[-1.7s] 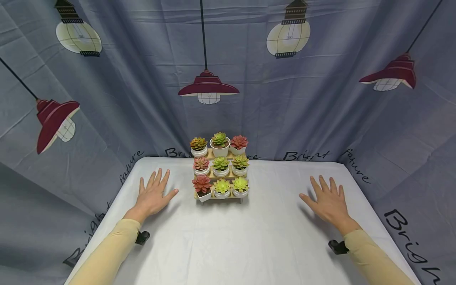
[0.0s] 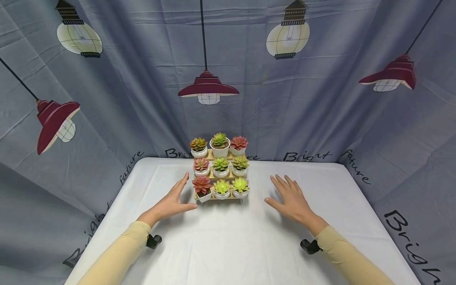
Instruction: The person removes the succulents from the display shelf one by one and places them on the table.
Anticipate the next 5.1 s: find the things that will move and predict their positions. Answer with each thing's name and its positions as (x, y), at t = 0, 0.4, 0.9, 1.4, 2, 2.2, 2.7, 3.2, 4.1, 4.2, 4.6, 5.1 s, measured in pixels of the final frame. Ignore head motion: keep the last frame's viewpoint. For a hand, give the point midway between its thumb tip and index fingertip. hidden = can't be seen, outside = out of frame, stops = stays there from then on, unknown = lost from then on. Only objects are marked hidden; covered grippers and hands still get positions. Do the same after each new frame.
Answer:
light green succulent in round white pot: (241, 188) (241, 188) (241, 188) (241, 188) (241, 188) (241, 188) (241, 187) (241, 188) (244, 188) (245, 188) (254, 187) (267, 178)
right hand: (273, 188) (262, 189) (255, 188) (248, 190) (247, 190) (246, 190) (246, 189) (245, 190) (248, 190) (250, 190) (259, 188) (272, 181)

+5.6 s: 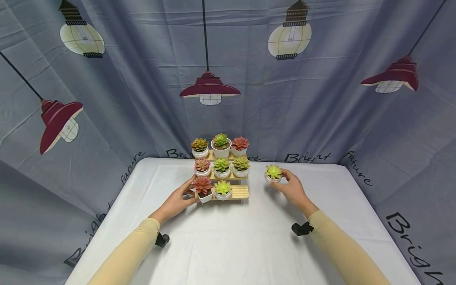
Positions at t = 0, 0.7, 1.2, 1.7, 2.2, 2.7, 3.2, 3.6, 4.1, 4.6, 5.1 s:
right hand: (279, 176) (280, 172) (280, 174) (281, 177) (282, 178) (282, 178) (282, 178) (287, 178) (296, 170) (285, 171) (273, 177)

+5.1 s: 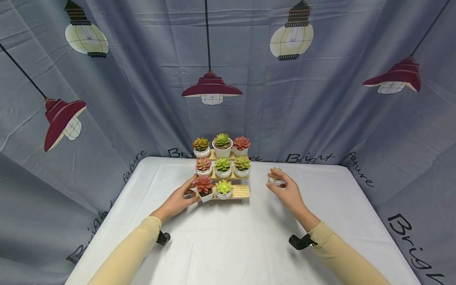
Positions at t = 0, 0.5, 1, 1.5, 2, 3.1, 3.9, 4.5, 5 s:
right hand: (274, 177) (261, 183) (254, 187) (243, 191) (236, 193) (230, 191) stops

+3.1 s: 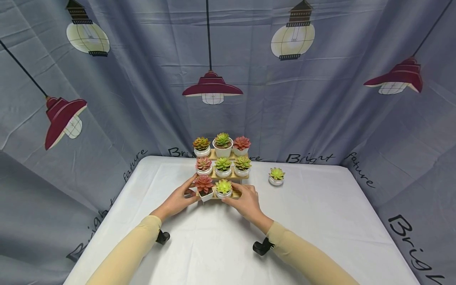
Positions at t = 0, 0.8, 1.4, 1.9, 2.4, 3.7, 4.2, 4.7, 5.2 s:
light green succulent in round white pot: (224, 189) (224, 189) (224, 189) (224, 189) (224, 189) (225, 190) (229, 192) (240, 192) (250, 191)
right hand: (230, 191) (230, 191) (229, 191) (229, 191) (229, 191) (230, 193) (234, 194) (245, 194) (255, 194)

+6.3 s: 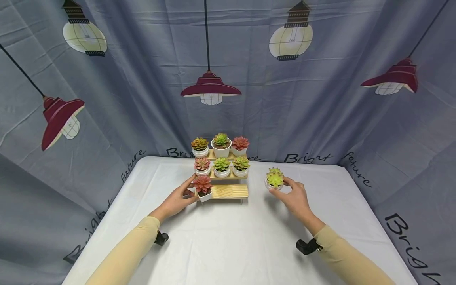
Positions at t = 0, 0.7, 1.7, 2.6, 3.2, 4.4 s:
light green succulent in round white pot: (274, 181) (292, 176) (301, 172) (302, 175) stops
right hand: (281, 183) (299, 177) (307, 173) (309, 178) (308, 181) (307, 181)

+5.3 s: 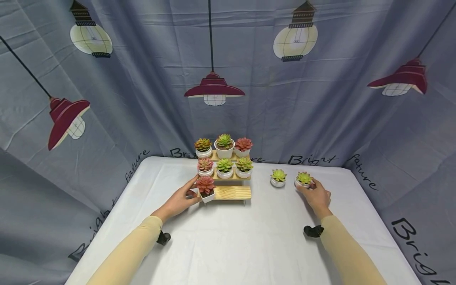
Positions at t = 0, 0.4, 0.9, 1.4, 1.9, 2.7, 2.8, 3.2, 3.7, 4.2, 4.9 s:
right hand: (312, 184) (319, 178) (294, 175) (266, 181) (235, 195) (216, 197) (215, 196) (211, 195) stops

